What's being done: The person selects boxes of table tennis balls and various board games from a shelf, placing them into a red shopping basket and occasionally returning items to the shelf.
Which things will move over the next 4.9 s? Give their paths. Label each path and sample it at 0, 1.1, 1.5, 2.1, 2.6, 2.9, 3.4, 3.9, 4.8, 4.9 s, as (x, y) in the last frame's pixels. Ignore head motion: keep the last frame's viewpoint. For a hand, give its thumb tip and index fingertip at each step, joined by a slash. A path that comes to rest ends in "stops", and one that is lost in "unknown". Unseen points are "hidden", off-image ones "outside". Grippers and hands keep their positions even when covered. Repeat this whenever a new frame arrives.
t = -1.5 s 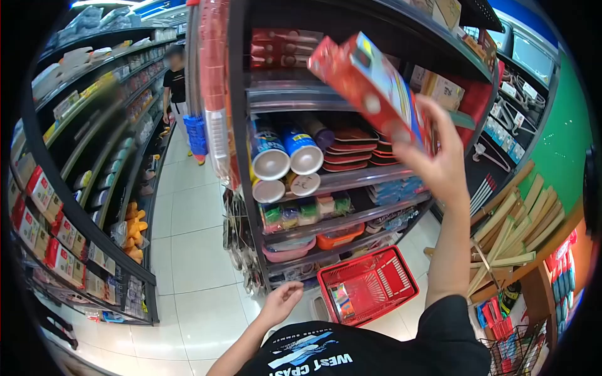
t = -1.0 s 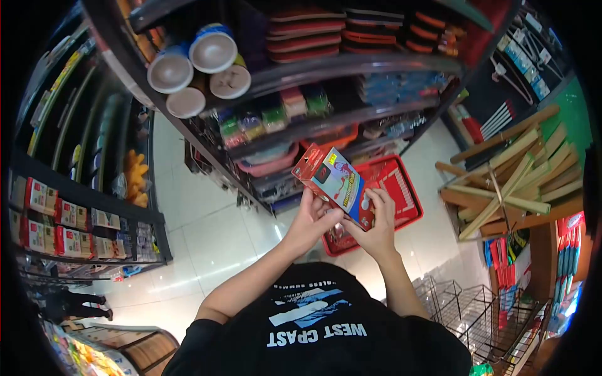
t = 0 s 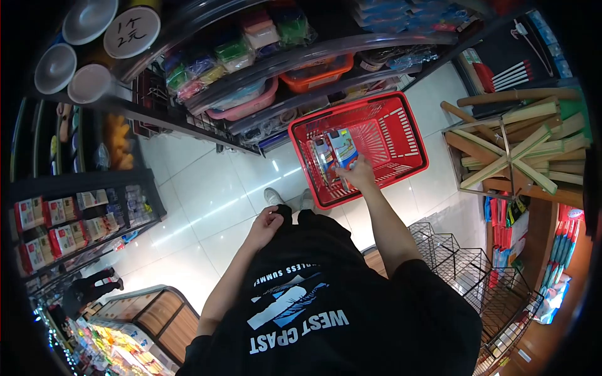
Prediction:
red table tennis ball box: (343, 149) (328, 152) stops
left hand: (283, 219)/(279, 209) (274, 228)/(270, 219) (273, 225)/(269, 216) (273, 199)/(276, 190) (241, 186)/(243, 175) (227, 179)/(228, 170) (228, 176)/(230, 167) (240, 174)/(241, 166) (312, 170)/(297, 131) (311, 173)/(299, 139)
right hand: (338, 171)/(359, 155) (326, 177)/(343, 157) (332, 171)/(342, 160) (402, 15)/(388, 3) unknown

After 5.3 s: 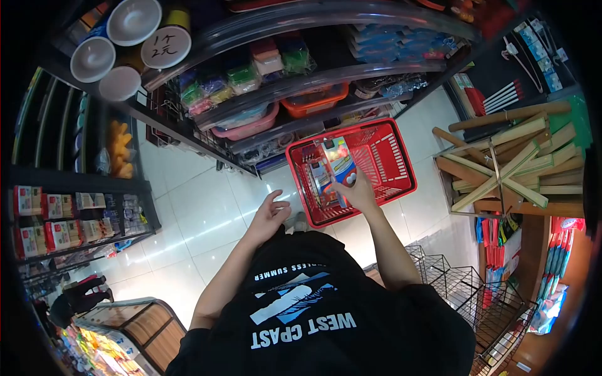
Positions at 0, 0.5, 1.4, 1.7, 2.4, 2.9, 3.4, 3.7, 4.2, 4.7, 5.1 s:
red table tennis ball box: (340, 163) (324, 175) (325, 181) (325, 181) (325, 181) (325, 181) (325, 181) (325, 181) (325, 181) (325, 181) hidden
red table tennis ball box: hidden hidden hidden hidden hidden hidden (254, 78) (295, 137) (301, 162) (345, 172) (325, 177)
left hand: (290, 210)/(282, 192) (273, 230)/(269, 218) (267, 215)/(271, 204) (255, 199)/(259, 186) (230, 184)/(237, 176) (221, 169)/(231, 162) (273, 175)/(247, 86) (297, 177)/(286, 143) (303, 182)/(299, 165) (279, 208)/(274, 197) (280, 214)/(278, 206)
right hand: (334, 186)/(353, 168) (320, 197)/(339, 185) (344, 138)/(341, 133) outside unknown

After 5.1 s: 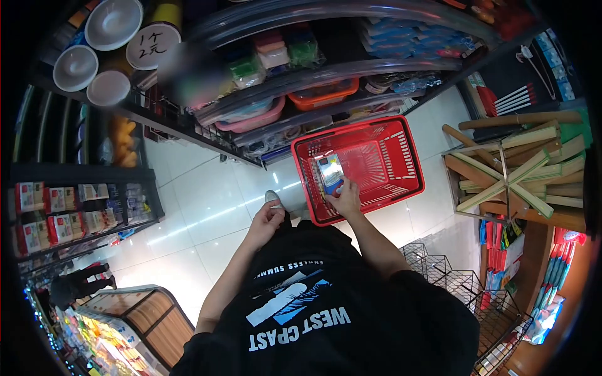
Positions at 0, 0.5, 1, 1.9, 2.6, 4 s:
left hand: (283, 213)/(281, 203) (285, 214)/(283, 203) (286, 204)/(286, 194) (260, 185)/(261, 176) (250, 180)/(252, 172) (326, 214)/(324, 209)
right hand: (328, 197)/(344, 176) (328, 201)/(344, 178) (357, 149)/(358, 140) unknown

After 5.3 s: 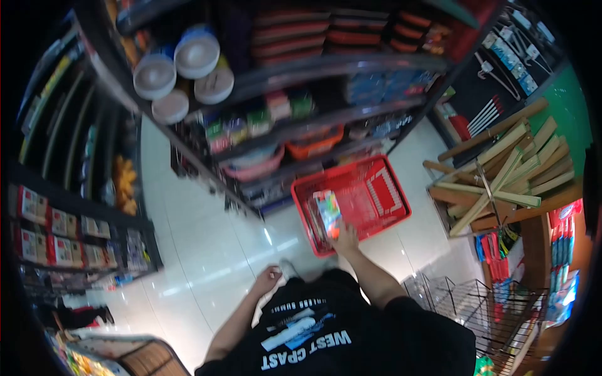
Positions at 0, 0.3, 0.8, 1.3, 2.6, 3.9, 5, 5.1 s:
red shopping basket: (352, 203) (352, 203) (351, 201) (364, 199) (351, 201) stops
tan board game box: outside outside outside outside outside (381, 191) (348, 198) (350, 194)
left hand: (281, 273)/(276, 267) (294, 268)/(291, 262) (349, 238)/(347, 232) (364, 224)/(363, 217) (397, 215)/(392, 208) (369, 206)/(360, 202) (346, 218)/(330, 217) (351, 213)/(336, 215)
right hand: (328, 238)/(341, 219) (346, 230)/(354, 215) (395, 220)/(393, 214) (419, 168)/(415, 163) outside (408, 190)/(403, 188) (423, 199)/(421, 200) (422, 195)/(420, 196)

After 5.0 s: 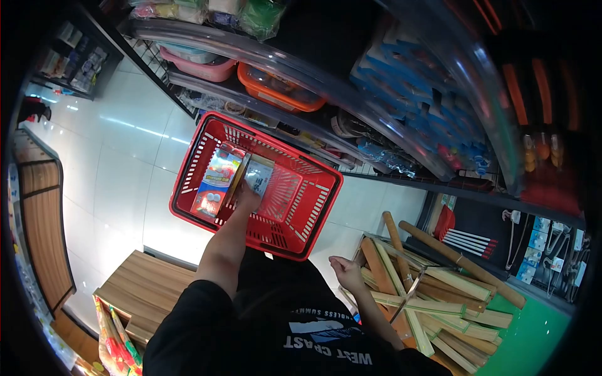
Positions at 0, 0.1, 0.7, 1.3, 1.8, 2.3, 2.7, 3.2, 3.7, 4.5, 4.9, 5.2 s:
tan board game box: (256, 180) (257, 181) (269, 246) (269, 246) (269, 246) (269, 246) (269, 246) hidden hidden hidden hidden hidden
blue and white board game box: hidden hidden hidden hidden hidden hidden (571, 270) (289, 210) (263, 194) (258, 177) (258, 187) (254, 198)
left hand: (253, 193)/(240, 178) (258, 194)/(245, 181) (276, 224)/(270, 205) (272, 225)/(268, 209) (270, 219)/(266, 205) (284, 220)/(283, 204) (342, 278)/(335, 195) (309, 227)/(276, 192) (275, 211)/(244, 175) (265, 196)/(243, 169) (275, 211)/(259, 185) (282, 219)/(273, 191)
right hand: (332, 262)/(332, 259) (336, 258)/(334, 255) (566, 244)/(568, 217) unknown

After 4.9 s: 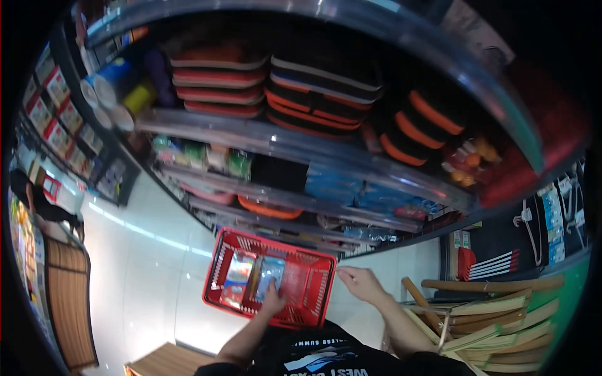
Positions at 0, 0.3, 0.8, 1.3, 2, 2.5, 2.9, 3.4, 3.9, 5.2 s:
blue and white board game box: outside outside outside outside (330, 292) (290, 276) (284, 280) (270, 276) (270, 275) (265, 288)
left hand: (288, 296)/(272, 279) (292, 300)/(282, 281) (291, 296)/(279, 280) (288, 294)/(277, 278) (297, 296)/(283, 264) (308, 295)/(274, 269) (292, 298)/(269, 271) (279, 296)/(260, 272) (279, 295)/(265, 277) (294, 299)/(280, 277)
right hand: (341, 275)/(338, 271) (442, 197)/(437, 176) outside outside (391, 313)/(418, 287) (302, 310)/(308, 295) (319, 312)/(318, 305) (332, 312)/(330, 309) (336, 305)/(334, 301) outside

